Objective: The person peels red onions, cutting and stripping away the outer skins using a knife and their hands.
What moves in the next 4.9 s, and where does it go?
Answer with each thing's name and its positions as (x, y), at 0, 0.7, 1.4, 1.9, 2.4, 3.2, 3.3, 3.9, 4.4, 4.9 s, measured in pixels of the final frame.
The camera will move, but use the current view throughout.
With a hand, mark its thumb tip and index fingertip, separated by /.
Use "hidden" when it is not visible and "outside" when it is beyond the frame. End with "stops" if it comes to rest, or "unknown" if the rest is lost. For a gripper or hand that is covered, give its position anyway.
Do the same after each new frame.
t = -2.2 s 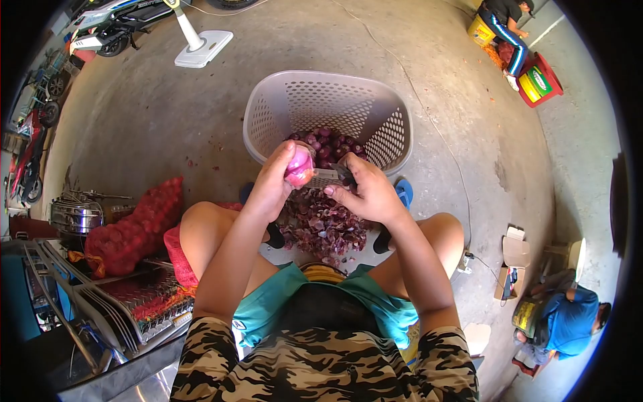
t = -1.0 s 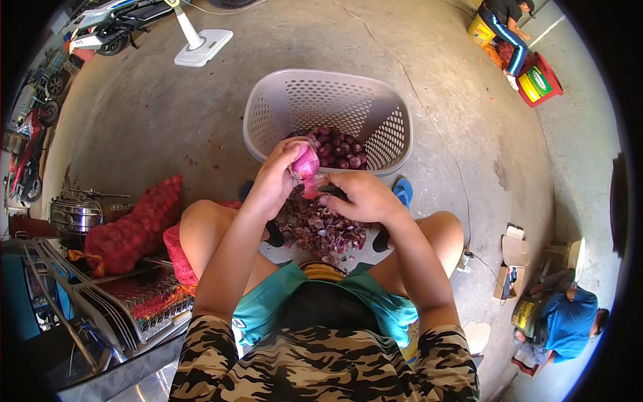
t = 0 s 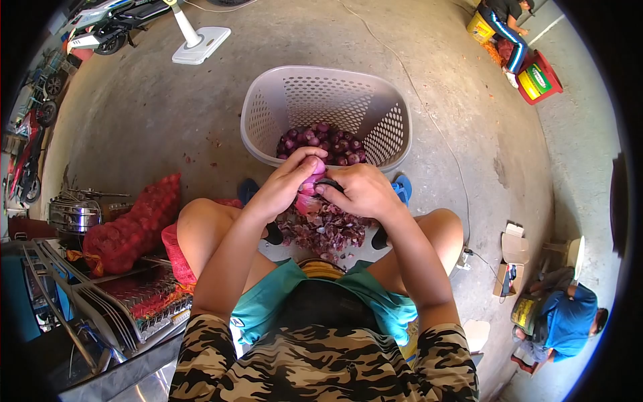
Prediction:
peeled red onion: (311, 174) (306, 166) (306, 159) (309, 164) (316, 160) (316, 152) (317, 152) (316, 159) (307, 158) (290, 150)
small knife with dark handle: (327, 182) (324, 182) (330, 158) (338, 158) (352, 161) (351, 159) (352, 160) (367, 150) (373, 147) (385, 140)
left hand: (314, 160)/(326, 156) (301, 150)/(312, 145) (321, 171)/(296, 147) (326, 174)/(294, 140) (317, 178)/(303, 134) (328, 161)/(317, 136) (325, 156)/(318, 136) (307, 152)/(318, 141) (293, 148)/(310, 138) (274, 141)/(297, 129)
right hand: (321, 191)/(331, 184) (323, 194)/(336, 182) (334, 168)/(339, 153) (334, 168)/(343, 158) (336, 170)/(348, 150) (332, 160)/(342, 153) (333, 162)/(342, 155) (347, 151)/(356, 149) (356, 145)/(363, 145) (369, 140)/(372, 139)

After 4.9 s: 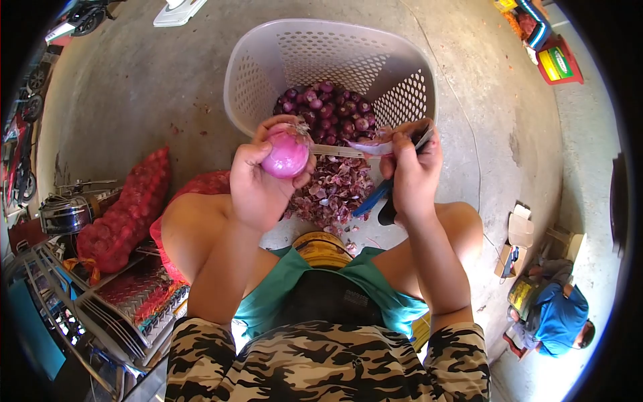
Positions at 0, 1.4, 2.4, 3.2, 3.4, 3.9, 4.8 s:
peeled red onion: (284, 152) (306, 158) (282, 152) (299, 158) (299, 157) (306, 164) (303, 166)
small knife with dark handle: (419, 138) (360, 149) (370, 168) (334, 177) (336, 175) (331, 168) (356, 146)
left hand: (259, 144)/(294, 118) (313, 165)/(305, 128) (258, 131)/(296, 121) (281, 134)/(298, 140) (274, 137)/(301, 140) (286, 137)/(311, 149) (287, 141)/(310, 138)
right hand: (396, 135)/(401, 134) (343, 157)/(351, 142) (350, 175)/(353, 162) (328, 186)/(335, 163) (324, 188)/(333, 156) (323, 181)/(330, 154) (352, 160)/(356, 142)

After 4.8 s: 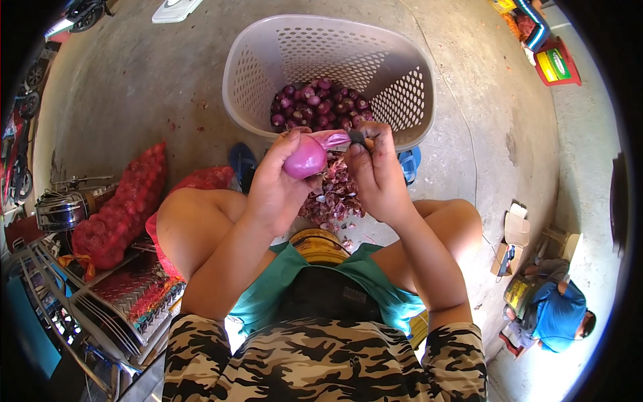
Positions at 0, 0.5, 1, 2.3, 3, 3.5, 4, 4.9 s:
peeled red onion: (303, 157) (296, 158) (297, 154) (303, 159) (312, 162) (321, 180) (293, 167) (306, 163)
small knife with dark handle: (357, 138) (377, 125) (333, 169) (349, 141) (353, 159) (378, 134) (353, 163) (334, 174)
left hand: (288, 131)/(310, 129) (280, 138)/(305, 124) (280, 129)/(312, 117) (292, 131)/(322, 119) (293, 138)/(319, 131) (317, 156)/(335, 147) (305, 177)/(302, 134) (322, 177)/(311, 134)
right hand: (352, 152)/(356, 134) (369, 139)/(372, 125) (334, 177)/(337, 149) (345, 152)/(349, 129) (335, 164)/(341, 136) (360, 138)/(362, 131) (348, 177)/(354, 164) (338, 189)/(348, 177)

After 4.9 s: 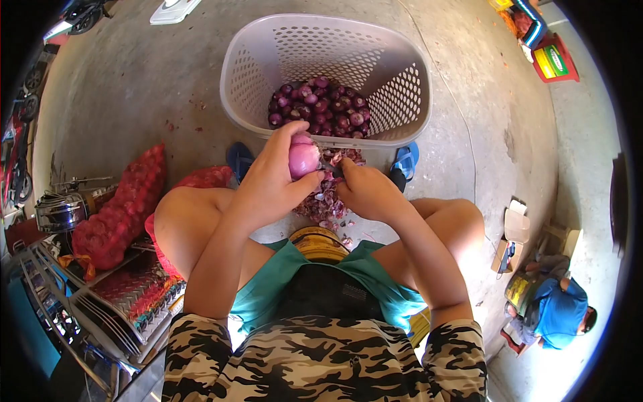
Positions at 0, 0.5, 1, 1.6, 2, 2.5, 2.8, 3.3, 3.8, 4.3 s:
peeled red onion: (302, 157) (298, 149) (300, 155) (301, 161) (299, 163) (300, 164) (301, 164) (300, 159) (305, 161) (273, 131)
small knife with dark handle: (332, 169) (340, 166) (323, 156) (322, 159) (318, 160) (320, 154) (316, 149) (323, 146) (341, 158) (335, 150)
left hand: (319, 170)/(307, 128) (304, 139)/(296, 125) (303, 148)/(298, 126) (299, 158)/(301, 131) (290, 154)/(301, 131) (288, 149)/(303, 136) (292, 144)/(309, 138) (288, 146)/(305, 134) (308, 176)/(314, 134) (253, 128)/(275, 102)
right hand: (335, 184)/(345, 172) (341, 174)/(341, 138) (327, 168)/(330, 129) (324, 173)/(329, 139) (322, 173)/(325, 147) (324, 171)/(324, 148) (325, 170)/(321, 152) (331, 164)/(327, 145) (346, 156)/(337, 138) (346, 157)/(349, 140)

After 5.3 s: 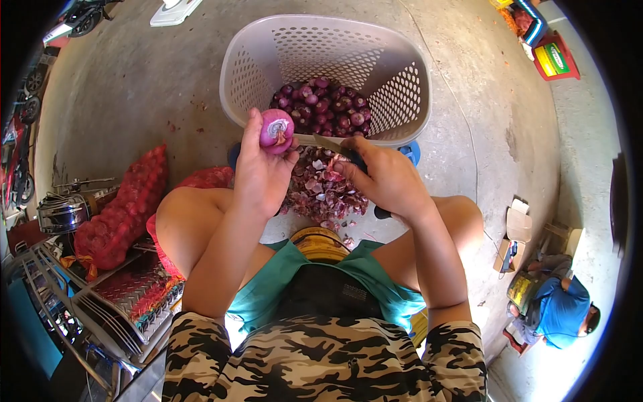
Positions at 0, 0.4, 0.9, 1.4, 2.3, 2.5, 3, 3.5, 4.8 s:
peeled red onion: (275, 132) (280, 135) (289, 140) (302, 149) (297, 151) (297, 153) (296, 154) (294, 154) (328, 123)
small knife with dark handle: (342, 151) (322, 164) (315, 169) (320, 175) (315, 171) (315, 172) (315, 167) (305, 171) (338, 157)
left hand: (249, 112)/(273, 119) (250, 119)/(280, 123) (259, 122)/(294, 129) (278, 123)/(312, 130) (276, 127)/(307, 130) (278, 129)/(305, 135) (267, 129)/(299, 131) (264, 131)/(295, 140) (140, 236)/(142, 227)
right hand: (340, 167)/(356, 152) (324, 180)/(313, 134) (328, 188)/(306, 134) (328, 189)/(316, 122) (321, 184)/(304, 125) (320, 183)/(300, 126) (322, 181)/(299, 128) (318, 187)/(294, 147) (356, 173)/(342, 147)

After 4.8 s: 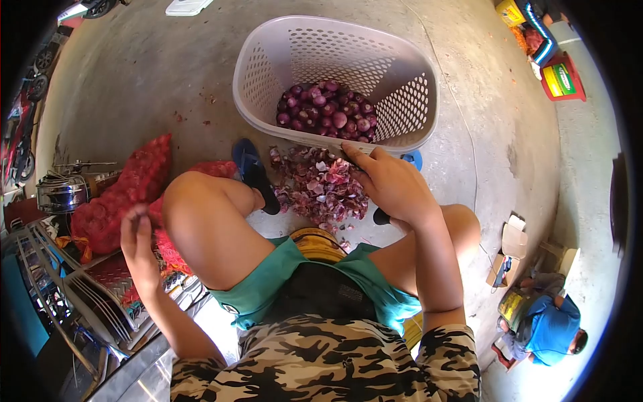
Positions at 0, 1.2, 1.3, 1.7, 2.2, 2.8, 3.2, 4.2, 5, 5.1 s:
small knife with dark handle: (347, 158) (351, 172) (351, 172) (349, 172) (346, 171) (346, 171) (353, 170) (361, 154) (352, 152) (349, 150)
unpeeled red onion: hidden hidden hidden hidden hidden hidden (163, 285) (334, 165) (334, 154) (333, 149)
left hand: (142, 220)/(145, 210) (175, 241)/(180, 238) (183, 232)/(187, 230) (191, 216)/(194, 215) (197, 218)/(199, 218) (209, 233)/(203, 231) (170, 294)/(165, 273) (317, 172)/(337, 130) (318, 157)/(337, 123) (319, 153)/(334, 119)
right hand: (363, 174)/(351, 148) (360, 184)/(357, 164) (359, 184)/(355, 163) (358, 185)/(352, 163) (354, 186)/(355, 166) (352, 186)/(356, 168) (358, 181)/(351, 159) (342, 184)/(360, 166) (341, 171)/(350, 163) (340, 166)/(351, 163)

